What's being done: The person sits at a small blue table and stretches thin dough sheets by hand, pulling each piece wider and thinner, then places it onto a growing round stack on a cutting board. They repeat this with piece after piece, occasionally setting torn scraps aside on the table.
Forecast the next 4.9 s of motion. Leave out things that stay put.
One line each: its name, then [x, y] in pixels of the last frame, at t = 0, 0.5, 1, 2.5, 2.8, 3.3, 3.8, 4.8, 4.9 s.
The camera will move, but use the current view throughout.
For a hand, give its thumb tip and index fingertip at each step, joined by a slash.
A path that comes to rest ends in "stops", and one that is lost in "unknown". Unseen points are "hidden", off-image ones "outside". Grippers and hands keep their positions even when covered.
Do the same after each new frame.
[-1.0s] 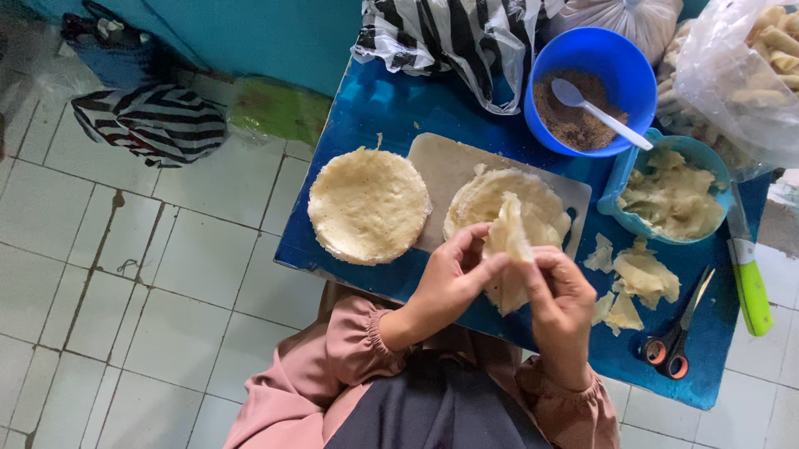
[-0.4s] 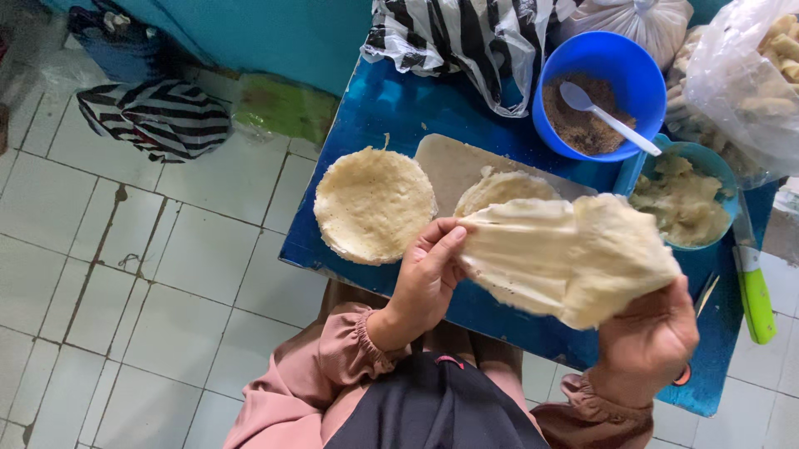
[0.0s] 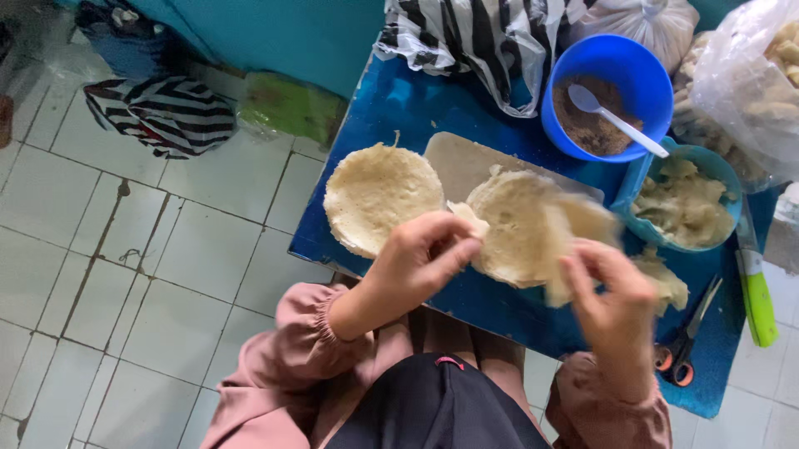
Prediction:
thin round dough sheet: [464, 224] [405, 254] [397, 193] [384, 204] stops
layered bunch of thin dough sheets: [577, 239] [561, 218] [561, 218] [531, 266] [513, 269] [507, 261] [514, 251] [504, 263] [515, 267]
left hand: [475, 247]/[472, 242] [389, 237]/[383, 234] [370, 149]/[366, 148] [486, 284]/[493, 276] [488, 279]/[488, 273] [489, 296]/[488, 274] [480, 289]/[485, 275] [488, 274]/[485, 258] [480, 265]/[481, 260]
right hand: [568, 260]/[575, 248] [457, 263]/[437, 241] [432, 173]/[434, 174] [517, 300]/[515, 295] [522, 286]/[516, 271] [504, 288]/[498, 287] [496, 297]/[501, 286] [512, 286]/[512, 275] [533, 282]/[534, 273]

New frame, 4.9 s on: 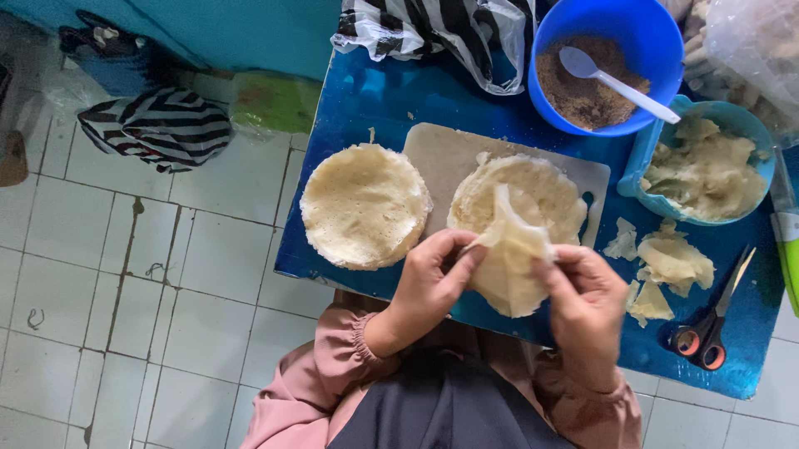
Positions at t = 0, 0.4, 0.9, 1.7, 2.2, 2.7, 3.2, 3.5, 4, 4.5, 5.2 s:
thin round dough sheet: hidden [499, 258] [434, 239] [372, 187] [365, 204] stops
layered bunch of thin dough sheets: [514, 256] [603, 259] [634, 210] [520, 225] [520, 225] [577, 233] [577, 230] [569, 243] [550, 246] [551, 252] [536, 264]
left hand: [480, 253]/[482, 247] [450, 238]/[460, 229] [451, 261]/[459, 251] [339, 149]/[335, 147] [325, 180]/[296, 155] [493, 277]/[494, 266] [505, 276]/[512, 268] [510, 287]/[515, 267] [489, 271]/[490, 266] [500, 296]/[499, 270] [493, 295]/[495, 266]
right hand: [542, 264]/[542, 254] [656, 257]/[643, 228] [611, 228]/[621, 219] [410, 161]/[417, 162] [511, 194]/[521, 183] [558, 269]/[565, 256] [558, 277]/[565, 272] [530, 283]/[526, 280] [508, 312]/[520, 285] [522, 294]/[525, 284] [529, 299]/[528, 293]

